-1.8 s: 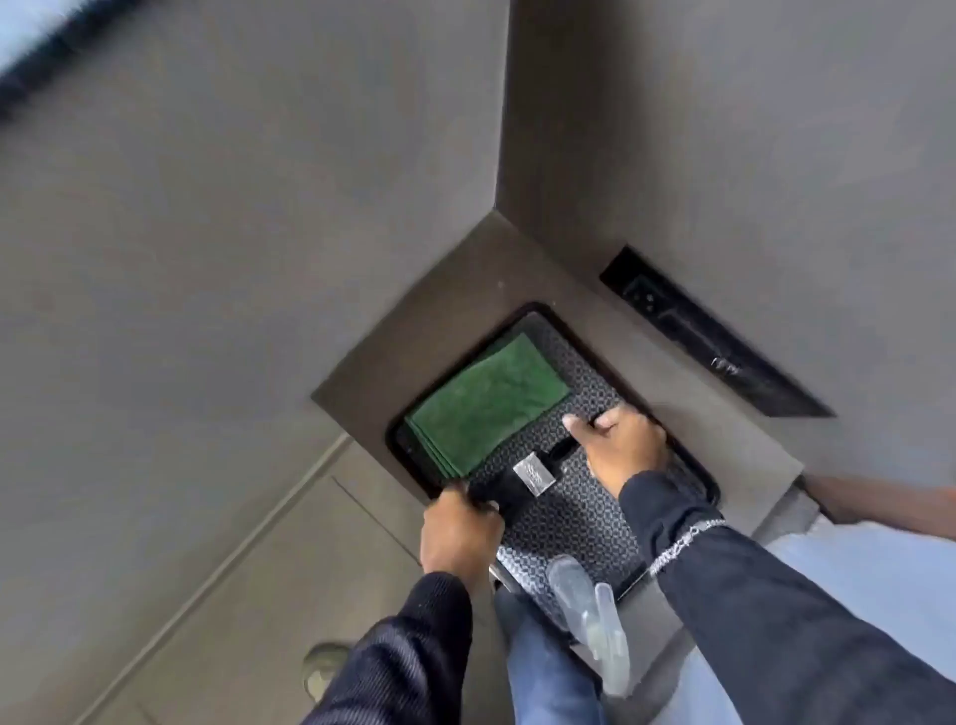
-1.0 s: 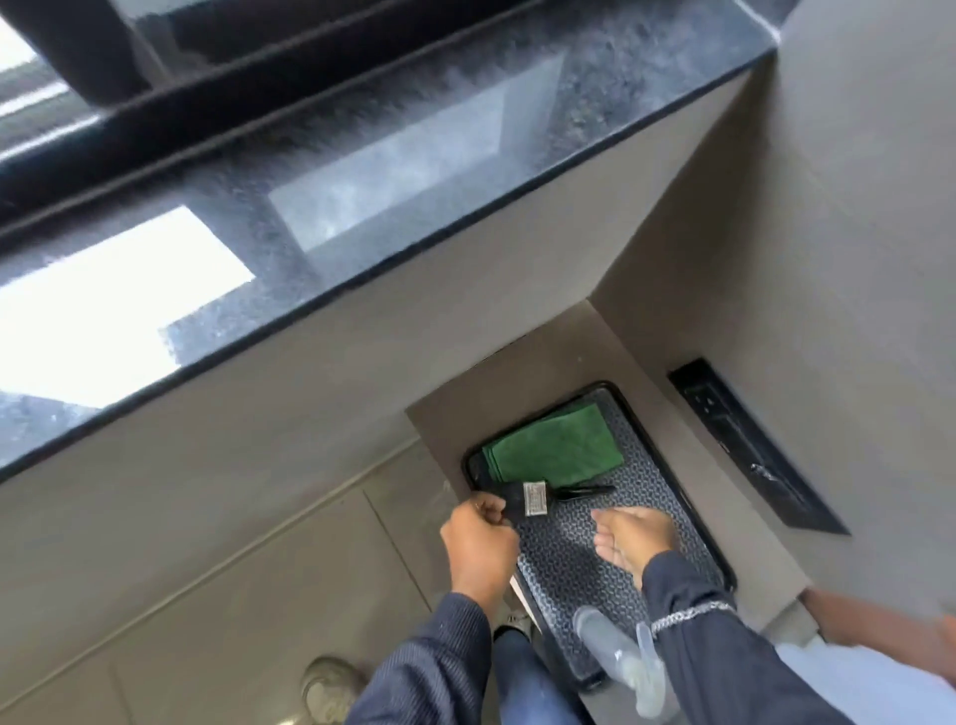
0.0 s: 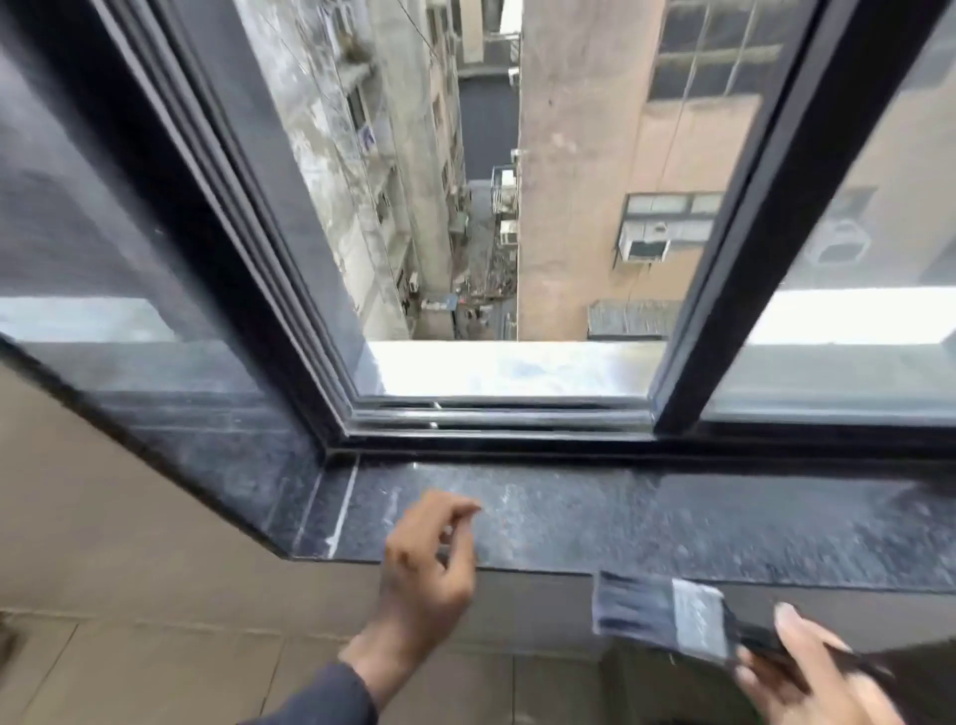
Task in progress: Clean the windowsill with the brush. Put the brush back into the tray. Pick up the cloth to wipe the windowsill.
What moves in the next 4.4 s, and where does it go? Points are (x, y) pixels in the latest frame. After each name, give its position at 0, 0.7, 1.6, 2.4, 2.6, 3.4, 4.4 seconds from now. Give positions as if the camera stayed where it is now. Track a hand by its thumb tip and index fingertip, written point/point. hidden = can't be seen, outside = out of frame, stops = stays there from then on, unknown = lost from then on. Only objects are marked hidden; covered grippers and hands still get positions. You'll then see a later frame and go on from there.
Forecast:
black paintbrush with metal band: (702, 622) (570, 374) (504, 387) (794, 464) (827, 497) stops
folded green cloth: outside outside outside outside outside outside (520, 480)
left hand: (459, 521)/(476, 514) (374, 500)/(372, 484) (386, 503)/(374, 476) (439, 496)/(436, 462) (674, 538)/(683, 487) outside (440, 492)/(442, 485)
right hand: (761, 590)/(751, 601) (590, 332)/(592, 356) (502, 339)/(502, 351) (903, 463)/(910, 490) (915, 492)/(926, 509) outside (575, 481)/(597, 478)

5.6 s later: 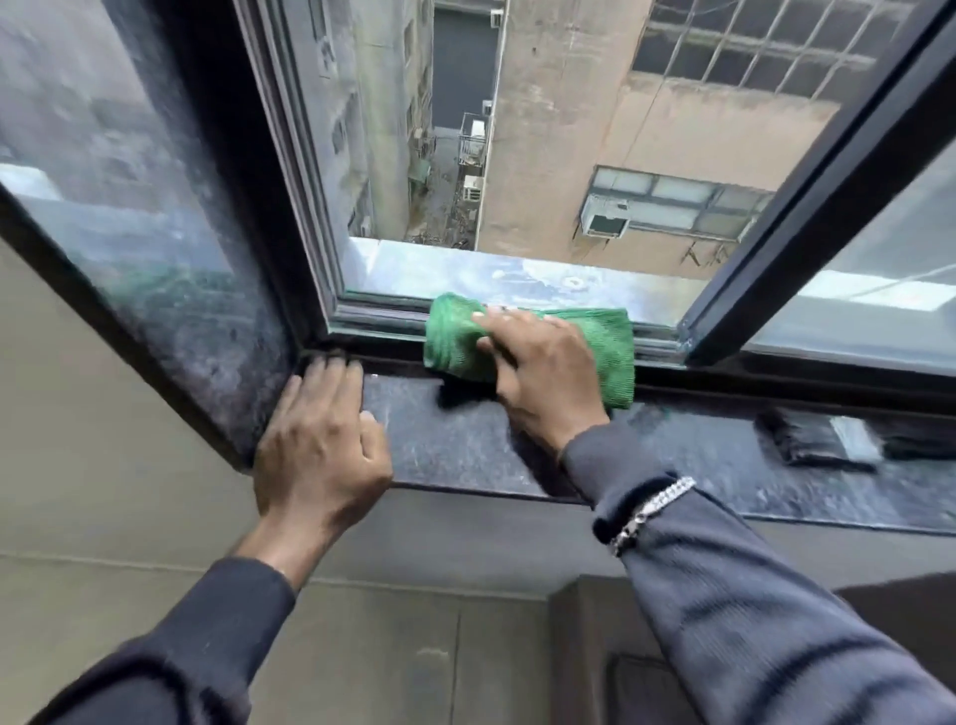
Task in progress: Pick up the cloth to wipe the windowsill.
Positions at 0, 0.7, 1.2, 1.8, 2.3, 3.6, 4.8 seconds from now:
folded green cloth: (529, 348) (727, 457) (693, 470) (627, 463) (462, 438) (405, 486) (715, 715)
left hand: (362, 421)/(348, 372) (378, 414)/(348, 372) (380, 411)/(348, 367) (378, 413)/(346, 367) (533, 433)/(479, 372) (436, 483)/(411, 425) (677, 709)/(677, 682)
right hand: (487, 343)/(477, 320) (679, 438)/(698, 396) (655, 471)/(685, 424) (576, 438)/(617, 394) (608, 430)/(592, 388) (604, 444)/(604, 396) outside

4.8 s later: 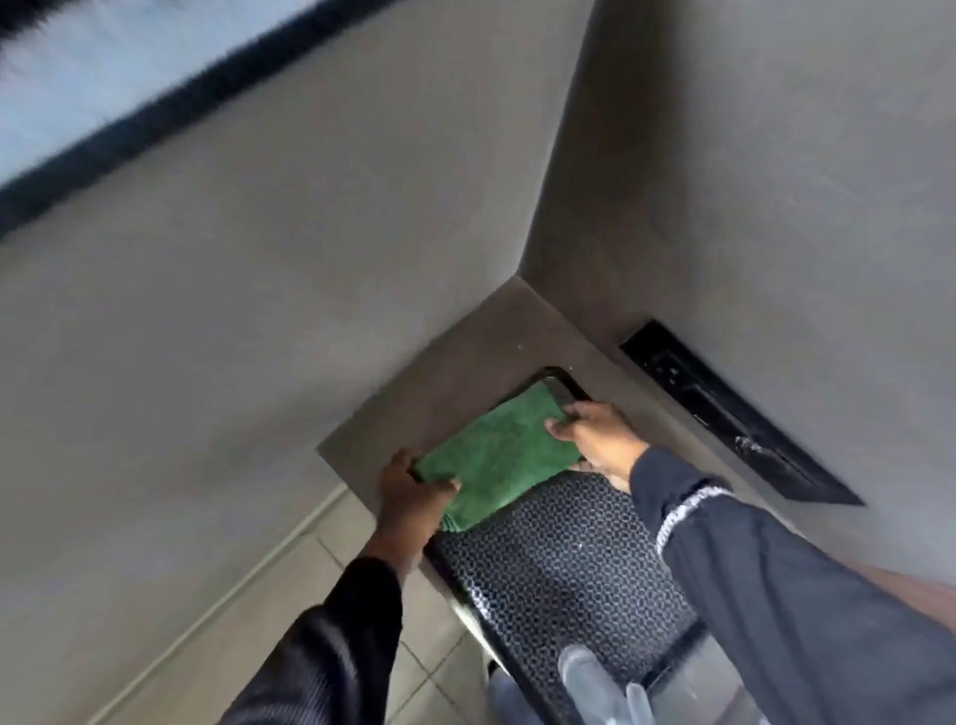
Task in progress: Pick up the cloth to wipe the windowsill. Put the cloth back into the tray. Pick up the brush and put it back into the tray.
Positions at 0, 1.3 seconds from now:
folded green cloth: (499, 454) (529, 535)
left hand: (461, 488)/(443, 468) (415, 482)/(414, 454)
right hand: (543, 425)/(540, 422) (648, 397)/(666, 356)

